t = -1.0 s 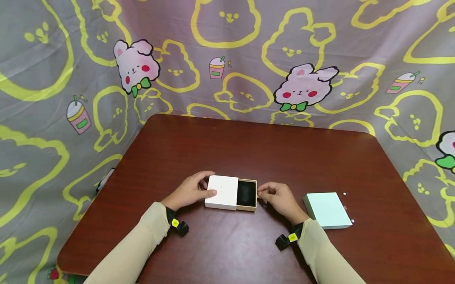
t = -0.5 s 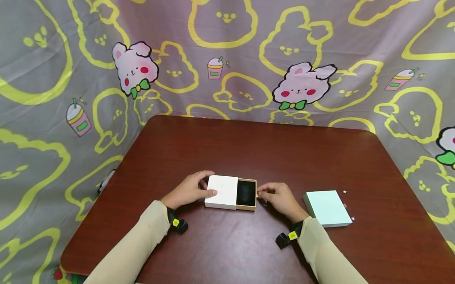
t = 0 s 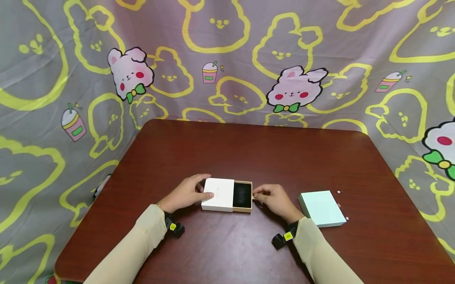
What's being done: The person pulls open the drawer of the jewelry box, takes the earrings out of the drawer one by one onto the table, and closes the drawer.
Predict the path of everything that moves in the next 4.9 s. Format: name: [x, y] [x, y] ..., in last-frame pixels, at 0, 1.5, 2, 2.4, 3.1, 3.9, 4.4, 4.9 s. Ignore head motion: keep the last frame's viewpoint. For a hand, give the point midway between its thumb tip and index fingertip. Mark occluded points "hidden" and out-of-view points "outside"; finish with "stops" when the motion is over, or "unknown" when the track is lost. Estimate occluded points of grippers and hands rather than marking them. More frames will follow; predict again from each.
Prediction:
white jewelry box with sliding drawer: [221, 195] [226, 195] [227, 195] [229, 196] [231, 195] [233, 196] stops
left hand: [212, 186] [219, 185] [220, 185] [222, 186] [225, 186] [228, 186] stops

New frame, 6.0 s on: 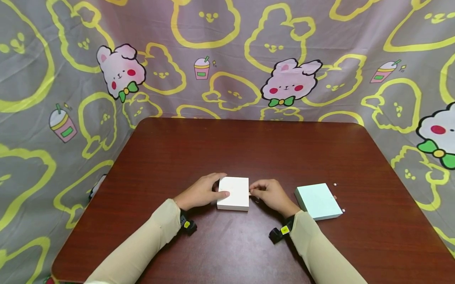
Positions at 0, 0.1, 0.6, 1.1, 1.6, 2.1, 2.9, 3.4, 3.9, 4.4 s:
left hand: [228, 184] [228, 184] [228, 183] [225, 179] [227, 179] [230, 178] [260, 186] [277, 190] [295, 195] [303, 198]
right hand: [249, 192] [249, 192] [249, 191] [251, 189] [254, 192] [272, 192] [315, 188] [325, 185] [335, 185] [337, 187]

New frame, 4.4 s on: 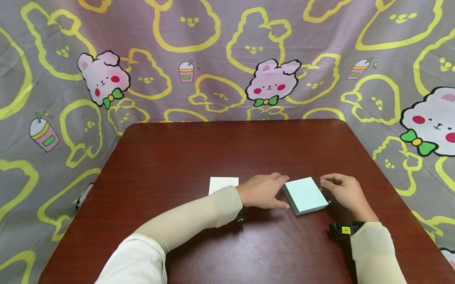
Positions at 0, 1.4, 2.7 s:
left hand: [289, 192] [300, 196] unknown
right hand: [321, 180] [318, 189] unknown

